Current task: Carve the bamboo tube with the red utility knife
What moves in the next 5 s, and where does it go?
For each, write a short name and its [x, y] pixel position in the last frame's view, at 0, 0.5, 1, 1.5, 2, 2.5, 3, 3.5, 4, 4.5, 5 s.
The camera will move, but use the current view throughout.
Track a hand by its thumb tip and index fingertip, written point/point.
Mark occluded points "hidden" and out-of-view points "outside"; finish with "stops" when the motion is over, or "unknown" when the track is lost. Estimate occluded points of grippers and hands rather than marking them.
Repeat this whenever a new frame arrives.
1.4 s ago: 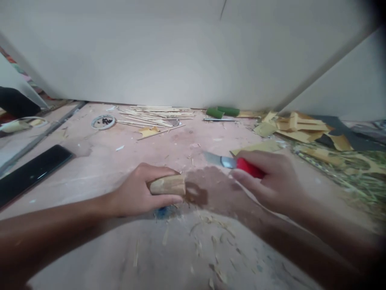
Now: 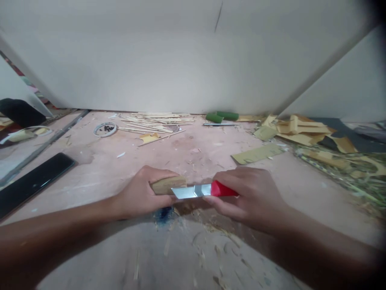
short bamboo tube: [167, 185] [165, 184] [166, 186] [167, 188] [166, 188] [167, 189] [168, 191] [169, 192] stops
red utility knife: [208, 190] [213, 184] [205, 189] [205, 193] [206, 192] [205, 192] [203, 195] [203, 198] [203, 200] [209, 193] [205, 199]
left hand: [184, 199]/[182, 193] [181, 194]/[181, 189] [184, 197]/[181, 197] [186, 203]/[187, 197] [181, 201]/[184, 192] [181, 201]/[184, 192] [179, 203]/[187, 197] [178, 208]/[186, 200] [178, 211]/[184, 202] [179, 209]/[181, 201] [177, 208]/[184, 201]
right hand: [206, 192]/[220, 195] [209, 186]/[225, 189] [203, 192]/[216, 197] [203, 194]/[210, 195] [201, 195]/[210, 196] [200, 196]/[210, 197] [199, 198]/[208, 197] [199, 202]/[209, 200] [199, 205]/[207, 200] [205, 197]/[216, 200] [201, 205]/[210, 201]

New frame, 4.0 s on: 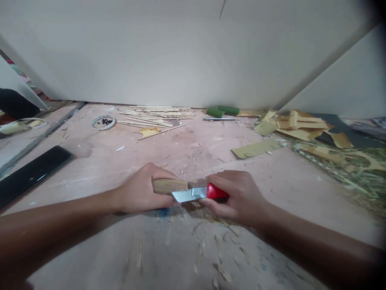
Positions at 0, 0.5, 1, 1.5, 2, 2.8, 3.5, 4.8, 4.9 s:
red utility knife: [204, 193] [210, 186] [206, 191] [203, 194] [206, 190] [204, 188] [201, 190] [205, 188] [206, 188]
left hand: [179, 203]/[186, 194] [181, 201]/[182, 194] [179, 200]/[185, 193] [179, 201]/[190, 194] [181, 196]/[184, 189] [189, 194]/[189, 190] [187, 199]/[192, 190] [186, 200]/[190, 188] [184, 199]/[187, 187]
right hand: [200, 197]/[207, 193] [206, 189]/[216, 192] [202, 197]/[210, 193] [199, 199]/[213, 197] [202, 192]/[211, 192] [200, 190]/[211, 191] [197, 195]/[209, 191] [199, 193]/[208, 191] [200, 192]/[209, 191]

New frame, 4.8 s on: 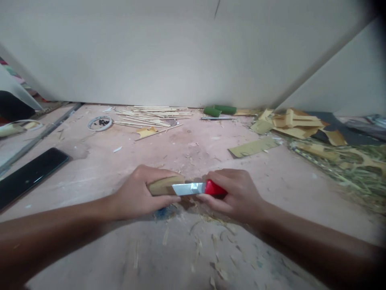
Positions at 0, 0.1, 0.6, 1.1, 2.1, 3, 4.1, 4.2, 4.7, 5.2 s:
short bamboo tube: [165, 185] [164, 185] [171, 197] [167, 186] [161, 170] [167, 177] [161, 177] [161, 177] [160, 175] [159, 173]
red utility knife: [202, 188] [203, 187] [202, 186] [211, 178] [217, 165] [207, 179] [197, 186] [197, 186] [193, 186] [193, 184]
left hand: [183, 200]/[186, 188] [180, 199]/[184, 187] [183, 210]/[183, 202] [181, 197]/[182, 186] [176, 178]/[171, 174] [180, 183]/[176, 185] [182, 191]/[176, 168] [182, 191]/[176, 168] [181, 187]/[174, 167] [182, 183]/[171, 171]
right hand: [196, 192]/[205, 190] [197, 192]/[206, 190] [198, 191]/[208, 190] [205, 181]/[218, 188] [212, 168]/[216, 174] [206, 185]/[208, 181] [202, 193]/[191, 178] [202, 193]/[190, 179] [199, 191]/[186, 179] [198, 189]/[186, 177]

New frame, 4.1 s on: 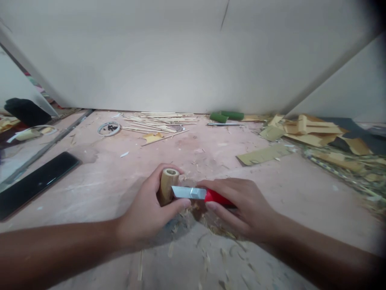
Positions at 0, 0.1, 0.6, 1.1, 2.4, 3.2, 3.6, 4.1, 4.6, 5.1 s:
short bamboo tube: [167, 184] [167, 185] [166, 182] [165, 179] [165, 180] [167, 182] [169, 187] [170, 180] [176, 183] [173, 184]
red utility knife: [204, 195] [204, 195] [200, 195] [199, 192] [202, 190] [200, 192] [209, 177] [199, 194] [198, 199] [219, 173]
left hand: [189, 199]/[183, 175] [189, 200]/[182, 175] [187, 195]/[180, 174] [188, 191]/[177, 178] [192, 194]/[178, 176] [190, 194]/[183, 174] [190, 185]/[175, 191] [193, 202]/[184, 177] [198, 214]/[191, 180] [190, 206]/[187, 169]
right hand: [210, 203]/[198, 186] [209, 202]/[197, 187] [206, 200]/[192, 187] [205, 198]/[193, 185] [204, 196]/[196, 185] [204, 200]/[190, 184] [208, 185]/[201, 175] [201, 203]/[190, 187] [199, 207]/[192, 194] [219, 180]/[212, 182]

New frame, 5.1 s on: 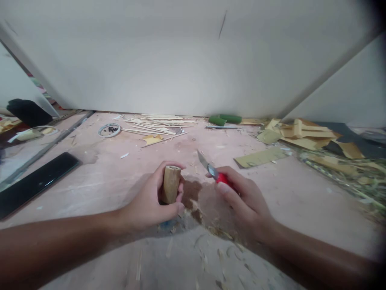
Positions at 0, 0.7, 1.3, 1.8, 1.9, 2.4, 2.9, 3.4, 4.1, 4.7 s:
red utility knife: [217, 175] [195, 201] [194, 201] [194, 202] [195, 203] [195, 202] [196, 193] [193, 201] [195, 202] [201, 189]
left hand: [188, 206]/[186, 170] [197, 210]/[190, 184] [199, 209]/[192, 176] [198, 209]/[190, 183] [199, 212]/[188, 189] [197, 208]/[179, 195] [197, 197]/[178, 193] [197, 206]/[186, 189] [197, 208]/[176, 199] [194, 198]/[180, 189]
right hand: [216, 181]/[210, 183] [195, 209]/[190, 199] [194, 210]/[188, 199] [197, 210]/[188, 204] [197, 211]/[189, 205] [198, 211]/[190, 194] [198, 201]/[194, 189] [194, 209]/[189, 202] [198, 211]/[188, 195] [201, 198]/[195, 190]

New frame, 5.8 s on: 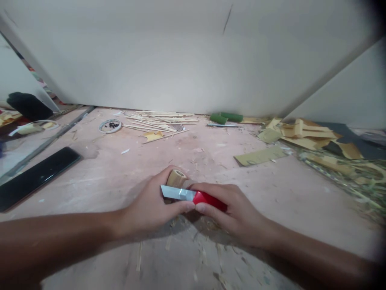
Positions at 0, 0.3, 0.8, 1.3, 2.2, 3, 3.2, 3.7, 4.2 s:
short bamboo tube: [176, 180] [176, 182] [174, 183] [170, 181] [176, 180] [175, 181] [175, 179] [173, 178] [168, 182]
red utility knife: [194, 197] [194, 197] [195, 198] [204, 176] [195, 197] [194, 195] [194, 195] [193, 193] [208, 171]
left hand: [198, 204]/[190, 183] [199, 204]/[191, 183] [200, 206]/[178, 195] [194, 184]/[183, 186] [200, 204]/[188, 184] [198, 203]/[185, 188] [198, 202]/[181, 190] [197, 201]/[174, 190] [190, 185]/[173, 188]
right hand: [195, 205]/[184, 192] [195, 205]/[183, 194] [195, 206]/[186, 193] [203, 183]/[200, 183] [195, 204]/[187, 194] [197, 203]/[187, 193] [197, 202]/[187, 191] [197, 201]/[187, 190] [207, 177]/[204, 178]

